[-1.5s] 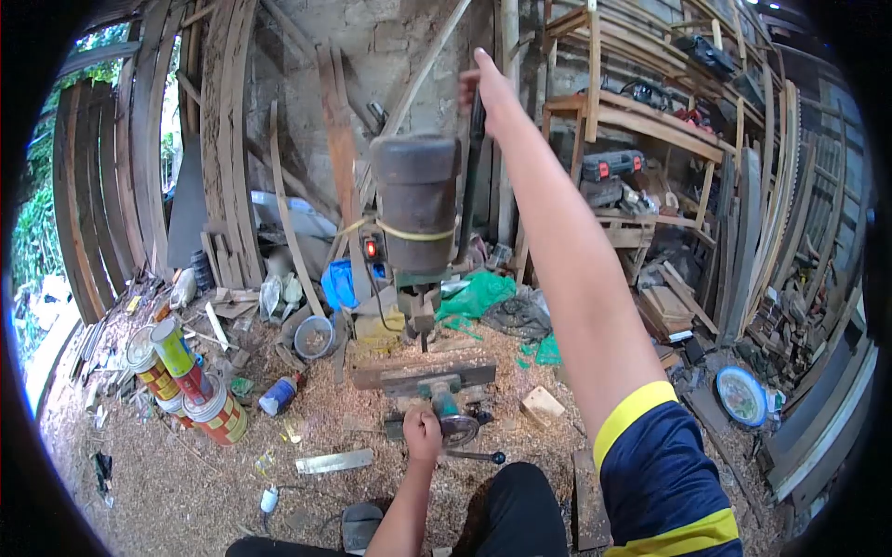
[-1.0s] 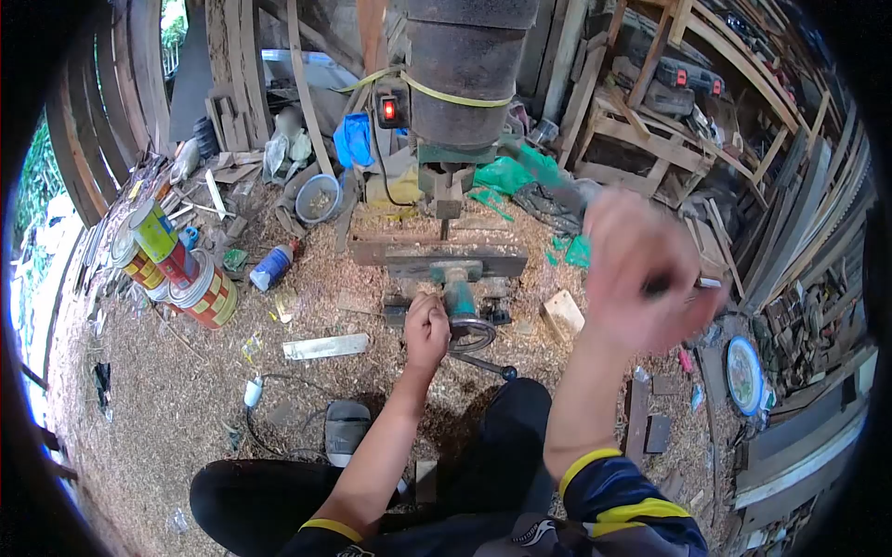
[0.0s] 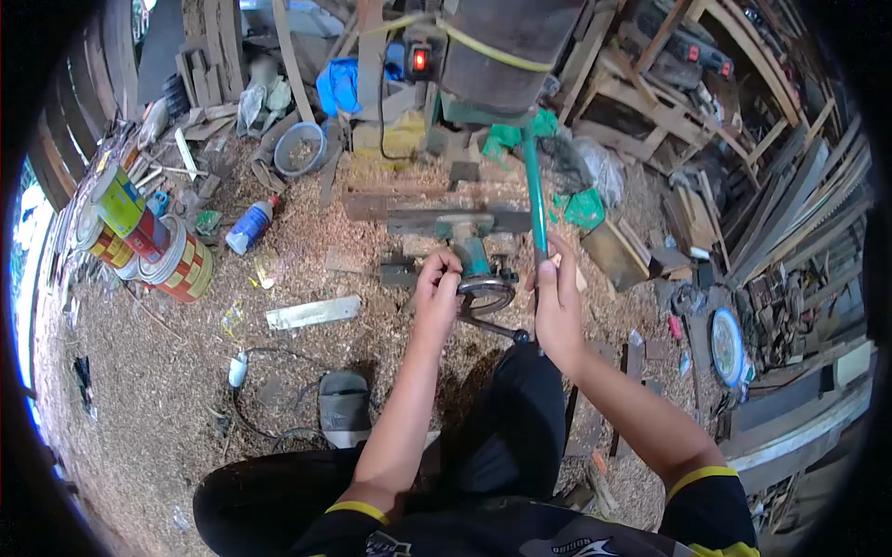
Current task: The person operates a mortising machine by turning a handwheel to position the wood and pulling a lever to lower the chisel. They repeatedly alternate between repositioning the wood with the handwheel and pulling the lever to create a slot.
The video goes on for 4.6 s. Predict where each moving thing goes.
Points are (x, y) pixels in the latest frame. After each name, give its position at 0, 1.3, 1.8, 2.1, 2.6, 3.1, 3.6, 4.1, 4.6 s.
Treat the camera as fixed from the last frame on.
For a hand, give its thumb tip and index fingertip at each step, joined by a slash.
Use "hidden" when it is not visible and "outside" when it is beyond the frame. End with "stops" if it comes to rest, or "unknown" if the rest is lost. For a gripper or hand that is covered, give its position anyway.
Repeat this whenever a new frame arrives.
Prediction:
long green lever with black grip: (537, 216) (526, 215) (719, 130) (675, 20) hidden hidden hidden outside outside
short metal lever with black ball knob: (496, 329) (496, 329) (496, 329) (496, 329) (489, 328) (481, 328) (473, 326) (489, 329) (489, 329)
left hand: (455, 278)/(456, 271) (448, 270)/(449, 276) (477, 247)/(473, 256) (478, 247)/(473, 254) (480, 247)/(475, 255) (477, 248)/(472, 255) (470, 249)/(468, 256) (466, 254)/(460, 264) (466, 258)/(464, 266)
right hand: (544, 263)/(547, 237) (531, 265)/(524, 269) (804, 85)/(776, 97) (775, 40)/outside (497, 317)/(503, 314) (491, 342)/(497, 334) (485, 336)/(491, 328) outside unknown

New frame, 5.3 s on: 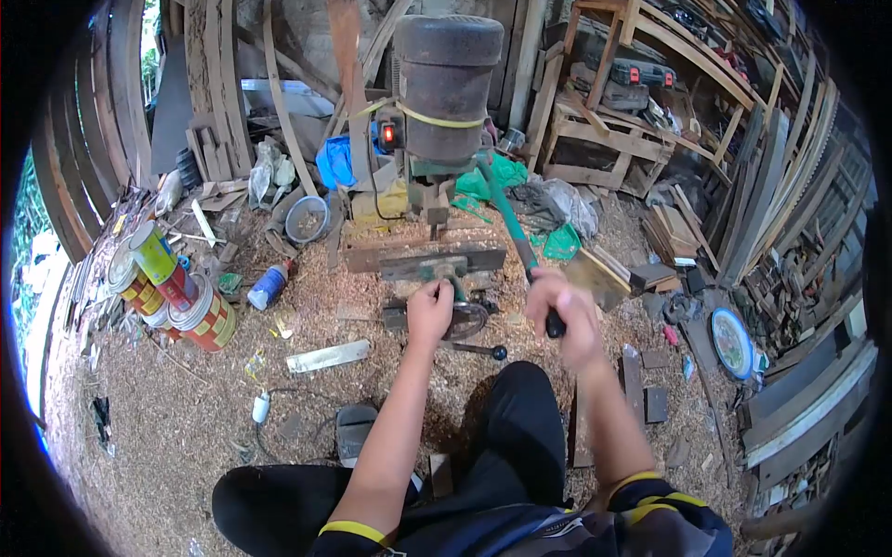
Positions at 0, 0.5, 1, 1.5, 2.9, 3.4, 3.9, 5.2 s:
long green lever with black grip: (514, 230) (509, 234) (491, 242) (489, 249) (518, 239) (529, 92) hidden hidden
short metal lever with black ball knob: (478, 350) (478, 350) (478, 350) (478, 350) (478, 350) (478, 350) (478, 350) (460, 345)
left hand: (446, 281)/(446, 286) (432, 304)/(432, 304) stops
right hand: (560, 294)/(536, 320) (512, 256)/(541, 205) (497, 279)/(511, 258) (489, 287)/(496, 281) (520, 264)/(513, 227) (606, 49)/(559, 33) (494, 290)/(494, 294) (478, 323)/(475, 347)

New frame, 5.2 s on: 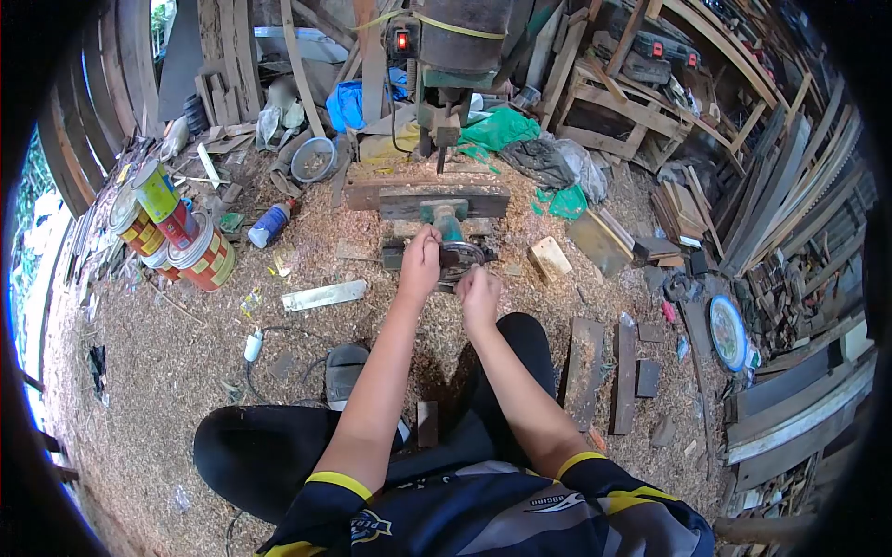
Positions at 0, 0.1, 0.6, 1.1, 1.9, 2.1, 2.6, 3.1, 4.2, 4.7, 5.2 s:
long green lever with black grip: hidden hidden outside (548, 5) (527, 163) (525, 172) (525, 160) (511, 176) (493, 200) (489, 185) (505, 193)
metal handwheel: (459, 260) (458, 262) (458, 260) (459, 262) (455, 261) (453, 261) (454, 261) (450, 256) (449, 241) (454, 257) (455, 263)
right hand: (477, 266)/(472, 290) (482, 265)/(475, 289) (599, 146)/(575, 165) outside (556, 146)/(531, 195) (484, 194)/(493, 162) (531, 197)/(543, 168) (506, 219)/(523, 195) (498, 230)/(506, 219) (495, 232)/(505, 221) (496, 237)/(530, 208)

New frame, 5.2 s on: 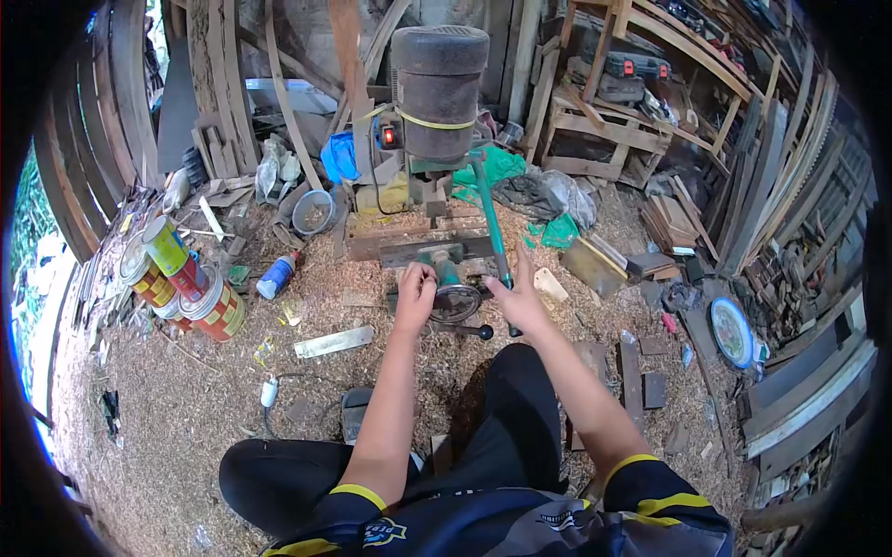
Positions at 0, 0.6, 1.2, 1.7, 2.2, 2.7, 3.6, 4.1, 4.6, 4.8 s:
long green lever with black grip: (495, 234) (513, 70) hidden hidden hidden (505, 42) (523, 183) (532, 187) (519, 192) (508, 210)
right hand: (490, 277)/(519, 246) (565, 15)/(539, 10) (521, 289)/(515, 279) (516, 284)/(509, 273) (530, 247)/(508, 242) outside (640, 255)/(551, 234) (616, 246)/(536, 238) (564, 282)/(540, 289) (545, 312)/(524, 314)

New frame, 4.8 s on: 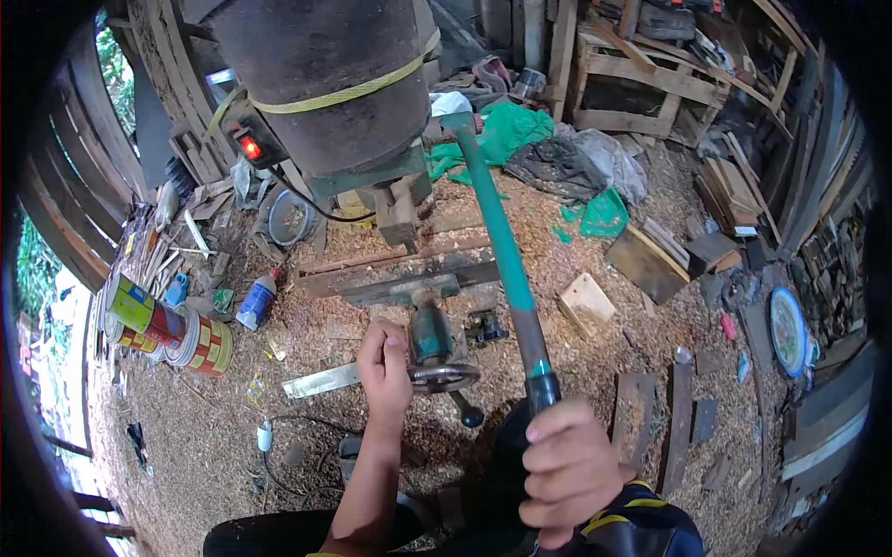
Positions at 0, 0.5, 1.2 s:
long green lever with black grip: (513, 272) (500, 272) (509, 316)
right hand: (545, 552)/(521, 507) (562, 515)/(499, 491) (497, 376)/(534, 414)

